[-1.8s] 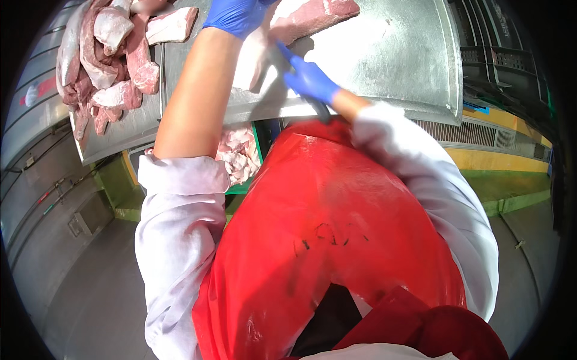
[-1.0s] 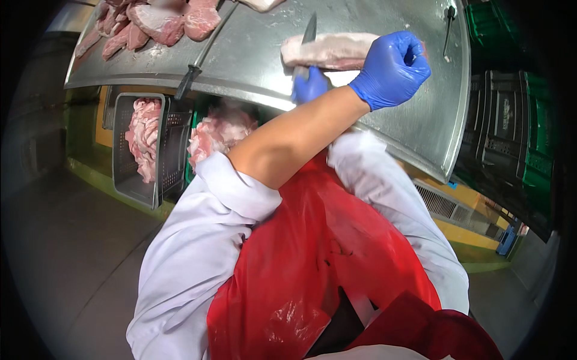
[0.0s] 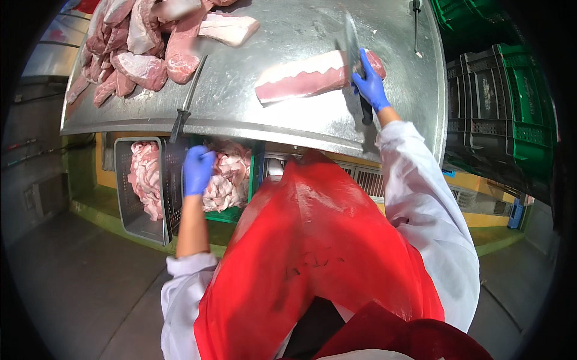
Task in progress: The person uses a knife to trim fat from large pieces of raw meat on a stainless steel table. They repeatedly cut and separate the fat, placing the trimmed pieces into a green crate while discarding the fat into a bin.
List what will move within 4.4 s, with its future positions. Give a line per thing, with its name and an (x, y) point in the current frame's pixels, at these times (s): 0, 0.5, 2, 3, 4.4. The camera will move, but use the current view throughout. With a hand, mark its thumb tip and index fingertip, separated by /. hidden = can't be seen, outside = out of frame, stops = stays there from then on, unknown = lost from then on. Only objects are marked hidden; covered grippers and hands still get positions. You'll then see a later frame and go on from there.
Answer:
large black-handled knife: (357, 63) (345, 52) (311, 79) (322, 83) (395, 93)
pink pork loin: (317, 76) (330, 71) (329, 84) (338, 82) (338, 80)
thin meat trimming: hidden hidden (293, 85) (307, 96) hidden
left hand: (211, 153)/(207, 153) (263, 84)/(265, 89) (276, 81)/(276, 86) (284, 105)/(283, 107) (304, 87)/(296, 69)
right hand: (353, 74)/(363, 49) (347, 63)/(348, 39) (327, 77)/(301, 72) (346, 89)/(322, 78) (389, 98)/(397, 93)

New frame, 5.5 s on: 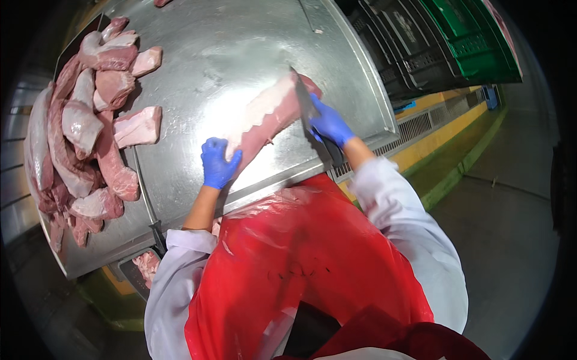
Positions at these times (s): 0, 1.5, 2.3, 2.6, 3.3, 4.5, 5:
large black-handled knife: (309, 112) (301, 116) (273, 128) (264, 137) (250, 151) (209, 192) (296, 84)
pink pork loin: (268, 119) (260, 116) (263, 121) (263, 120) (263, 125) (246, 139) (252, 131)
long strip of fat: hidden (266, 95) (271, 91) (263, 99) (247, 129) (98, 261) hidden
left hand: (239, 153)/(227, 144) (276, 75)/(271, 80) (284, 63)/(281, 67) (281, 63)/(282, 70) (286, 61)/(282, 72) (70, 334)/(62, 314) (178, 252)/(162, 247)
right hand: (314, 127)/(313, 104) (292, 105)/(283, 91) (273, 131)/(268, 105) (264, 137)/(262, 108) (245, 151)/(242, 122) (218, 195)/(195, 181) (292, 87)/(298, 66)

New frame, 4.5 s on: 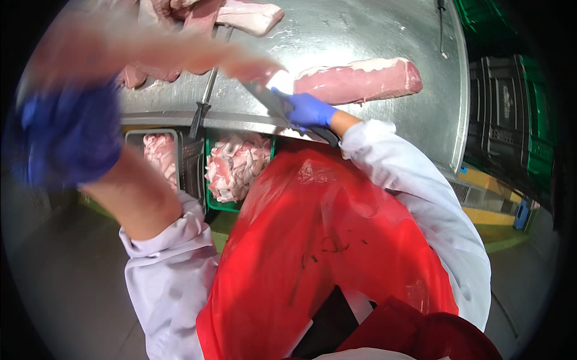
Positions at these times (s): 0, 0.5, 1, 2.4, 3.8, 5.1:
large black-handled knife: (282, 106) (405, 75) (402, 56) (390, 62) (395, 89) (397, 58)
pink pork loin: (350, 83) (347, 84) (368, 85) (363, 86) (377, 76) (367, 82)
narrow strip of fat: hidden hidden hidden (369, 59) (379, 49) (354, 67)
left hand: (24, 121)/(40, 80) (211, 142)/(196, 129) (335, 109)/(330, 98) (374, 44)/(372, 46) (386, 25)/(386, 26) (366, 52)/(360, 54)
right hand: (289, 113)/(274, 89) (402, 74)/(414, 63) (401, 59)/(406, 47) (393, 67)/(394, 53) (391, 83)/(386, 61) (396, 65)/(405, 49)

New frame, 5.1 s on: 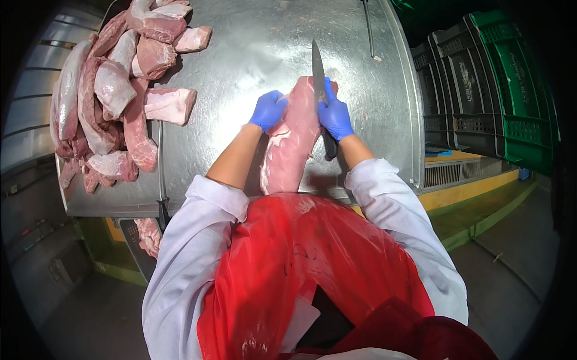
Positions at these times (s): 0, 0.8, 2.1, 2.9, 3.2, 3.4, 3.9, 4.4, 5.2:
large black-handled knife: (321, 94) (338, 171) (286, 169) (299, 123) (294, 116) (307, 114) (313, 110) (301, 187) (276, 167)
pink pork loin: (294, 135) (298, 134) (280, 154) (282, 141) (283, 139) (293, 140) (292, 135) (289, 135) (282, 133)
narrow strip of fat: (279, 121) (268, 127) (257, 143) (191, 252) hidden hidden hidden hidden hidden
small meat trimming: hidden hidden hidden hidden hidden hidden hidden (272, 132) (179, 226)
left hand: (286, 101)/(283, 104) (257, 107)/(258, 108) (245, 118)/(241, 105) (201, 262)/(190, 251) (252, 140)/(255, 142) (283, 148)/(278, 151) (278, 138)/(275, 140) (273, 133)/(271, 139) (189, 245)/(188, 249)
right hand: (321, 103)/(328, 78) (352, 178)/(331, 152) (287, 168)/(271, 148) (298, 134)/(296, 104) (296, 127)/(297, 97) (309, 127)/(312, 98) (312, 120)/(320, 91) (306, 192)/(296, 161) (290, 175)/(273, 149)

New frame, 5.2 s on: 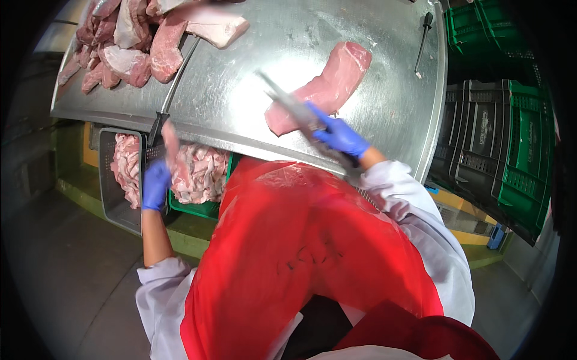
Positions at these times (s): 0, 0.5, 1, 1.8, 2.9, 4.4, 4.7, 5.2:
large black-handled knife: (305, 118) (351, 122) (379, 168) (392, 175) (372, 135) (386, 156) (396, 144) (392, 137)
pink pork loin: (325, 90) (336, 97) (384, 42) hidden hidden hidden hidden hidden
fat-covered pork loin: outside outside outside outside outside (329, 99) (323, 95) (332, 93)
left hand: (172, 169)/(168, 173) (308, 105)/(315, 90) (378, 23)/(377, 18) (355, 86)/(353, 77) outside (279, 123)/(287, 86) (361, 110)/(367, 92) (373, 92)/(367, 89)
right hand: (314, 132)/(309, 100) (359, 139)/(351, 110) (375, 187)/(389, 169) (382, 196)/(400, 182) (369, 156)/(380, 135) (378, 170)/(396, 157) (388, 154)/(402, 144) (385, 144)/(396, 134)

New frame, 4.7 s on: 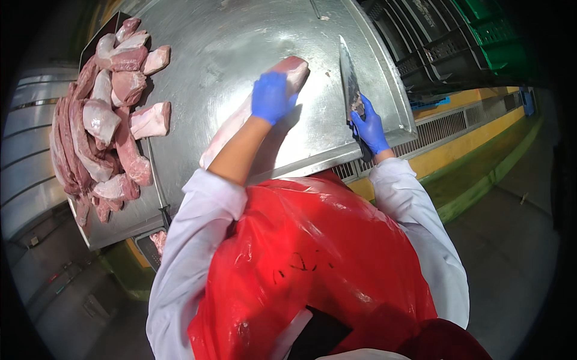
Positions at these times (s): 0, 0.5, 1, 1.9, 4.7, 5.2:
large black-handled knife: (353, 97) (347, 93) (331, 88) (299, 97) (204, 205) (305, 72)
fat-covered pork loin: (251, 115) (265, 102) (257, 107) (265, 104) (232, 140) (246, 123)
long wide strip of fat: hidden hidden hidden (273, 75) hidden (171, 258)
left hand: (294, 97)/(285, 78) (297, 70)/(292, 72) (285, 71)/(281, 73) (282, 48)/(276, 51) unknown
right hand: (353, 112)/(360, 92) (344, 105)/(349, 87) (334, 91)/(322, 71) (303, 102)/(284, 87) (222, 202)/(200, 189) (304, 80)/(299, 52)

